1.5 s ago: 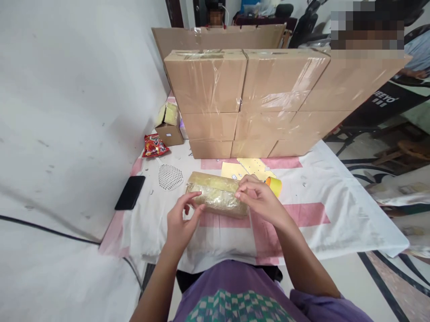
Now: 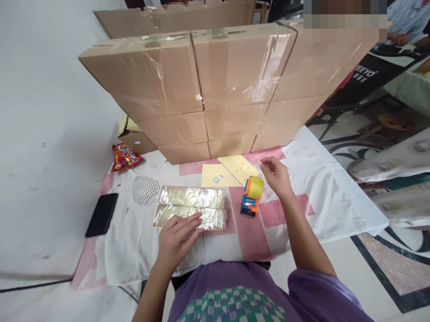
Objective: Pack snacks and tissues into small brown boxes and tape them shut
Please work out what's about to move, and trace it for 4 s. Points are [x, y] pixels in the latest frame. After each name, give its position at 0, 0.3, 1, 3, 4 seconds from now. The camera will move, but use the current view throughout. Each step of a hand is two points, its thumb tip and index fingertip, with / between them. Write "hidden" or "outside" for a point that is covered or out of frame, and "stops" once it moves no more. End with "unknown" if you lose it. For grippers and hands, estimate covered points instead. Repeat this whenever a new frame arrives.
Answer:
small brown cardboard box: [191, 207] [191, 207] [192, 208] [314, 133] [310, 135]
left hand: [199, 227]/[201, 221] [199, 226]/[202, 221] [198, 227]/[203, 221] [242, 154]/[244, 150] [253, 191]/[244, 183]
right hand: [261, 166]/[259, 163] [237, 204]/[233, 204] [228, 222]/[225, 211] [301, 143]/[327, 139] [245, 211]/[257, 187]

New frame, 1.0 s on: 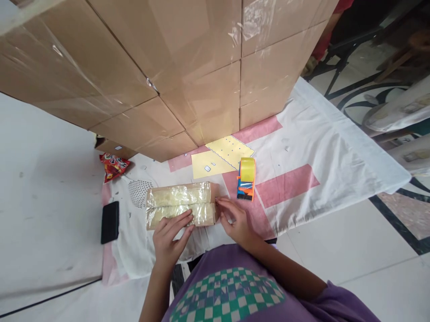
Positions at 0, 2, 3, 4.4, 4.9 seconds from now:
orange and blue tape dispenser: [247, 178] [247, 178] [244, 181] [274, 164] [274, 164]
small brown cardboard box: [181, 206] [314, 85] stops
small brown cardboard box: [114, 147] [114, 147] [114, 147] [105, 132] [101, 223]
red snack packet: [115, 166] [115, 166] [115, 166] [88, 138] [133, 156]
left hand: [191, 224]/[193, 217] [218, 138]/[225, 131] [245, 175]/[235, 167] [90, 146]/[92, 144] unknown
right hand: [222, 212]/[216, 202] [298, 104]/[331, 89] [240, 197]/[249, 169] [111, 148]/[111, 130] [127, 266]/[104, 260]

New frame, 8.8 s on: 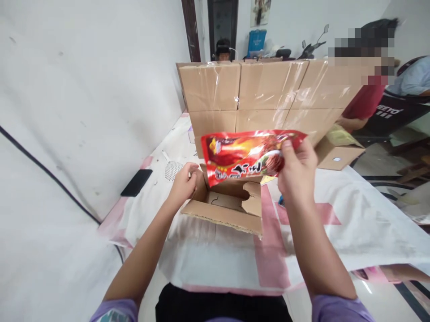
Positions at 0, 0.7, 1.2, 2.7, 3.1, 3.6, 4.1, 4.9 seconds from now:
orange and blue tape dispenser: [281, 200] [281, 200] [281, 200] [281, 200] [281, 200] [297, 206] [281, 232] [281, 223]
small brown cardboard box: [225, 204] [219, 203] [224, 191] [230, 194] [230, 192] [225, 184] stops
red snack packet: [250, 155] [211, 200] [221, 193] hidden hidden hidden hidden hidden
left hand: [197, 175]/[199, 169] [192, 181]/[194, 171] [192, 181]/[188, 166] [202, 195]/[204, 181] [227, 205]/[224, 182] [222, 193]/[221, 175] [260, 233]/[262, 234] [258, 250]/[254, 265]
right hand: [284, 140]/[281, 139] [238, 204]/[234, 207] [238, 175]/[229, 162] [255, 174]/[247, 174] [294, 180]/[305, 172] [286, 192]/[288, 186] [282, 220]/[265, 217] [298, 215]/[282, 217]

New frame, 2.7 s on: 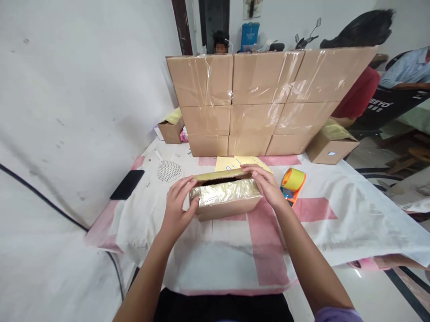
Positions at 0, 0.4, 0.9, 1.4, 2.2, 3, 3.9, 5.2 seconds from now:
orange and blue tape dispenser: [292, 185] [292, 185] [285, 194] [268, 222] [274, 218] [300, 212] [272, 193] [272, 193]
small brown cardboard box: [226, 194] [226, 191] [220, 183] [219, 184] [219, 184] [219, 184] [219, 184] [211, 189]
strip of clear tape: hidden hidden hidden hidden [253, 261] [216, 236] [217, 217] hidden
left hand: [196, 196]/[198, 181] [223, 204]/[219, 181] [217, 192]/[216, 173] [258, 233]/[260, 233] [256, 251]/[252, 266] [213, 227]/[216, 228] [217, 218]/[217, 202] [202, 206]/[210, 200]
right hand: [251, 172]/[243, 172] [291, 176]/[302, 168] [283, 188]/[285, 183] [280, 219]/[263, 216] [296, 213]/[280, 215] [327, 213]/[304, 209] [221, 212]/[224, 219] [290, 164]/[292, 165]

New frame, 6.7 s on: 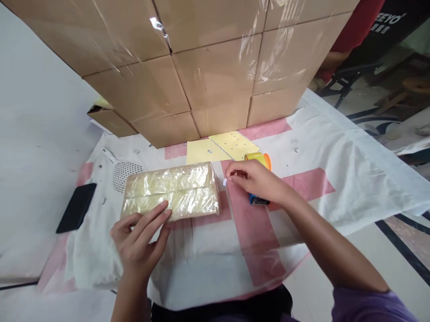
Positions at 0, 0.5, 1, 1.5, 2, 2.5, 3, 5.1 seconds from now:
small brown cardboard box: [172, 193] [174, 192] [175, 191] [171, 191] [166, 190] [336, 143] [328, 93] [326, 89]
small brown cardboard box: [111, 119] [111, 119] [111, 119] [111, 119] [111, 119] [111, 119] [111, 119] [186, 200]
left hand: [164, 217]/[170, 212] [165, 218]/[170, 212] [166, 217]/[171, 209] [165, 219]/[170, 208] [128, 214]/[138, 200] [224, 153]/[214, 123] [168, 185]/[164, 173] [156, 167]/[165, 164]
right hand: [231, 174]/[229, 181] [225, 186]/[221, 189] [223, 195]/[216, 194] [223, 198]/[209, 185] [202, 218]/[213, 163] [324, 192]/[395, 154] [307, 114]/[353, 101] [170, 262]/[157, 238]

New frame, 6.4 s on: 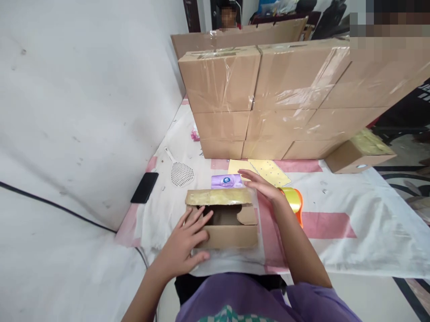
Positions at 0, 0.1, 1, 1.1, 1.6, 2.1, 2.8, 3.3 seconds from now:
small brown cardboard box: [222, 219] [221, 221] [217, 213] [215, 214] [212, 214] [215, 217] [217, 213] [221, 207]
purple tissue pack: [226, 182] [226, 182] [226, 182] [226, 182] [232, 169] [280, 168] [305, 254] hidden
left hand: [213, 257]/[204, 243] [211, 241]/[206, 231] [191, 201]/[195, 187] [186, 201]/[188, 186] [176, 201]/[174, 189] [214, 226]/[213, 228] [249, 235]/[245, 215] [253, 218]/[250, 200]
right hand: [243, 183]/[237, 171] [238, 185]/[233, 171] [238, 188]/[243, 163] [238, 188]/[242, 162] [237, 181]/[236, 165] [284, 190]/[317, 171] [282, 219]/[314, 207] [277, 219]/[307, 206]

